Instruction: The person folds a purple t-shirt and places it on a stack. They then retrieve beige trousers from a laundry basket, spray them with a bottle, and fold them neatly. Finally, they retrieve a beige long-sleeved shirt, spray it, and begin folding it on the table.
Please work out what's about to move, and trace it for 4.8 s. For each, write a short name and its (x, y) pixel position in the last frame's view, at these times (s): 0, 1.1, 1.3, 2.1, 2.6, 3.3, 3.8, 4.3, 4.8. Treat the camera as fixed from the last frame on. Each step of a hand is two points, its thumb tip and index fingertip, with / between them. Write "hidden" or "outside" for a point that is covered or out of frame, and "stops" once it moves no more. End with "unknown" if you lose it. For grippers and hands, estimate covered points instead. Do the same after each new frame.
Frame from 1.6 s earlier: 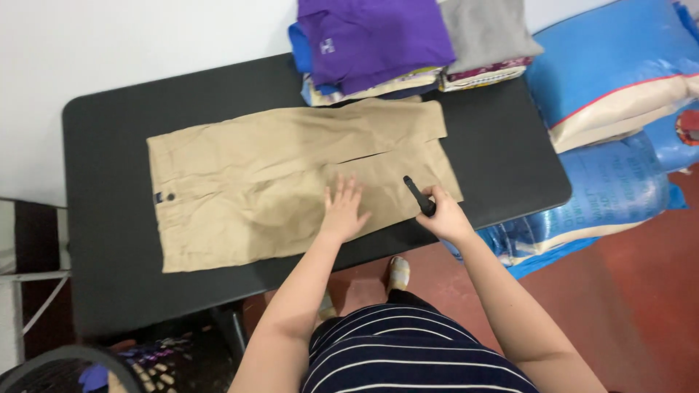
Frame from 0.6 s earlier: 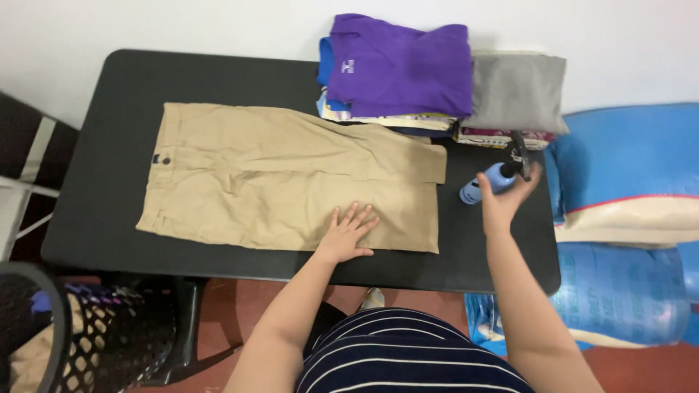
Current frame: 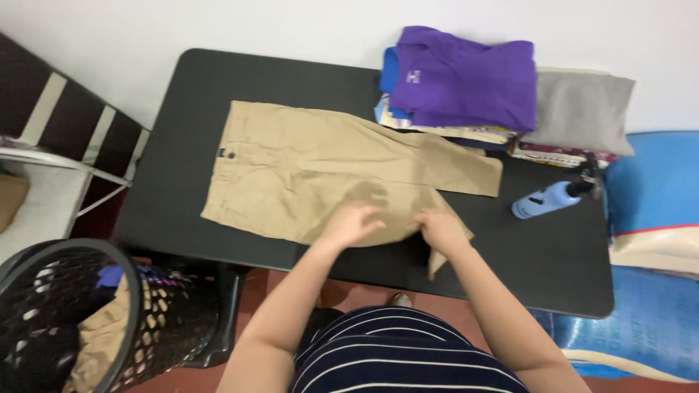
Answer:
beige trousers: (333, 175) (323, 180) (315, 174) (319, 178) (334, 163) (263, 160) (293, 172) (313, 182) (308, 188)
left hand: (385, 220)/(385, 209) (236, 158)/(222, 158) (236, 139)/(231, 129) (232, 151)/(223, 138) (245, 158)/(226, 141) (73, 32)/(49, 24) (142, 100)/(137, 101) (232, 155)/(209, 130) (282, 188)/(283, 169)
right hand: (422, 223)/(411, 221) (381, 220)/(390, 203) (365, 204)/(367, 192) (331, 222)/(338, 210) (304, 172)/(286, 140) (347, 201)/(349, 185) (410, 154)/(420, 135) (402, 207)/(416, 196) (425, 208)/(437, 205)

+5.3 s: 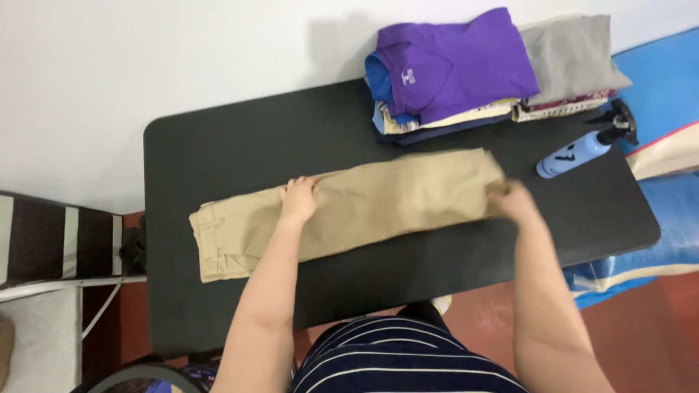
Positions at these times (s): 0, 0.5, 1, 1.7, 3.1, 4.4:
beige trousers: (349, 207) (349, 212) (339, 213) (389, 202) (323, 215) (327, 214)
left hand: (317, 187)/(318, 181) (317, 184)/(314, 191) (313, 174)/(308, 161) (366, 220)/(366, 195) (298, 215)/(280, 193) (337, 232)/(340, 209)
right hand: (486, 195)/(497, 189) (486, 175)/(487, 166) (476, 199)/(483, 190) (540, 181)/(546, 176) (358, 200)/(362, 174) (367, 205)/(373, 187)

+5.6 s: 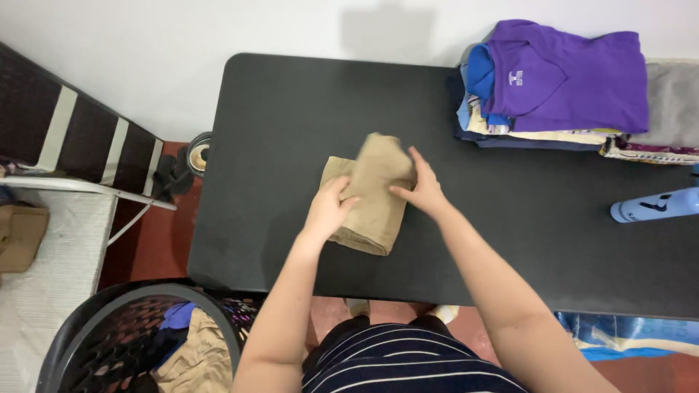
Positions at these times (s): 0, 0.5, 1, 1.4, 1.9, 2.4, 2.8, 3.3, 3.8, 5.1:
beige trousers: (369, 196) (380, 158) (426, 144) (432, 181) (420, 193) (417, 196) (424, 205) (610, 193) outside outside
left hand: (362, 196)/(352, 178) (246, 132)/(303, 103) (380, 131)/(378, 124) (390, 193)/(389, 183) (387, 202)/(378, 198) (379, 198)/(370, 197) (392, 194)/(371, 198) (542, 165)/(510, 169) outside outside
right hand: (390, 188)/(410, 146) (427, 151)/(432, 131) (464, 154)/(482, 115) (457, 202)/(465, 192) (441, 203)/(451, 198) (449, 198)/(455, 200) (459, 193)/(459, 207) (641, 183)/(610, 185) outside outside

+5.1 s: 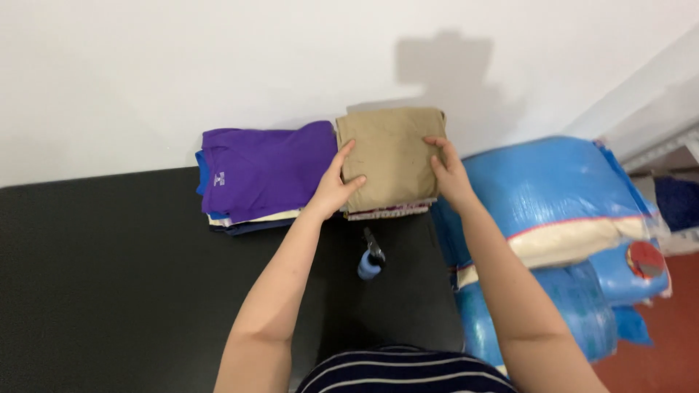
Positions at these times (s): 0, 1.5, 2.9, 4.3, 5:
beige trousers: (391, 156) (387, 172) (332, 241) hidden hidden
left hand: (366, 177)/(354, 139) (386, 221)/(371, 163) outside outside outside
right hand: (435, 157)/(430, 139) (397, 181)/(390, 165) (171, 313)/(151, 270) outside outside

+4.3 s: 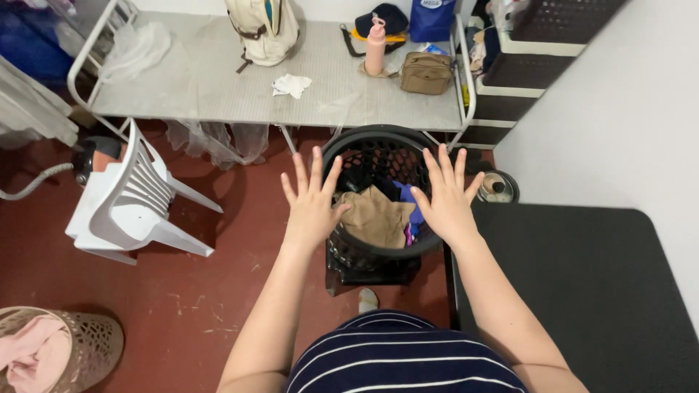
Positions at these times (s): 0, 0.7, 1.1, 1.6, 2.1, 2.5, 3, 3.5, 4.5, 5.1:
beige shirt: (375, 216) (375, 216) (373, 223) (370, 216) (367, 209) (375, 176) (384, 152) (424, 162) (542, 233) outside
left hand: (350, 209)/(339, 157) (359, 202)/(360, 168) (356, 206)/(357, 178) (353, 201)/(353, 188) (352, 201)/(353, 189) (377, 186)/(365, 166) (381, 165)/(385, 147) (390, 186)/(392, 173) (558, 224)/(590, 215) outside
right hand: (413, 191)/(425, 152) (382, 198)/(383, 179) (377, 230)/(376, 230) (377, 226)/(378, 210) (369, 224)/(374, 214) (387, 178)/(396, 171) (416, 162)/(425, 129) (476, 144)/(476, 128) (490, 260)/(510, 244) outside

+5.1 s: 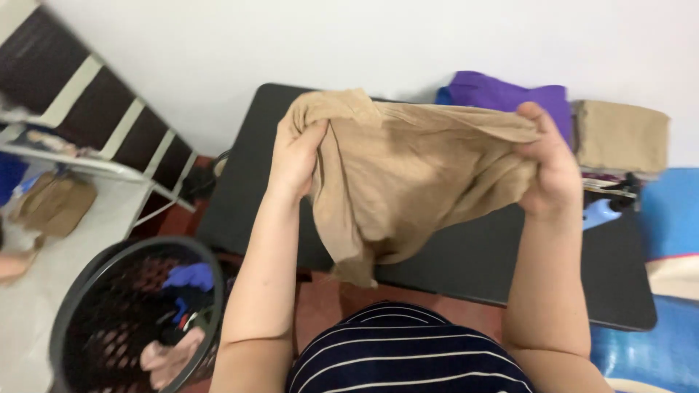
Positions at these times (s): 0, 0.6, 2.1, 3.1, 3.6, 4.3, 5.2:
beige shirt: (404, 175) (478, 190) (454, 180) (418, 85) (448, 171) (429, 191) (444, 192)
left hand: (326, 117)/(328, 95) (462, 122)/(448, 141) (388, 126)/(399, 132) (291, 61)/(306, 30) (360, 186)/(351, 192) (354, 188)/(321, 175) (387, 250)/(392, 230)
right hand: (512, 150)/(520, 107) (457, 200)/(469, 162) (504, 185)/(521, 154) (629, 142)/(620, 135) (520, 230)/(514, 236) (491, 220)/(492, 218) (424, 254)/(424, 249)

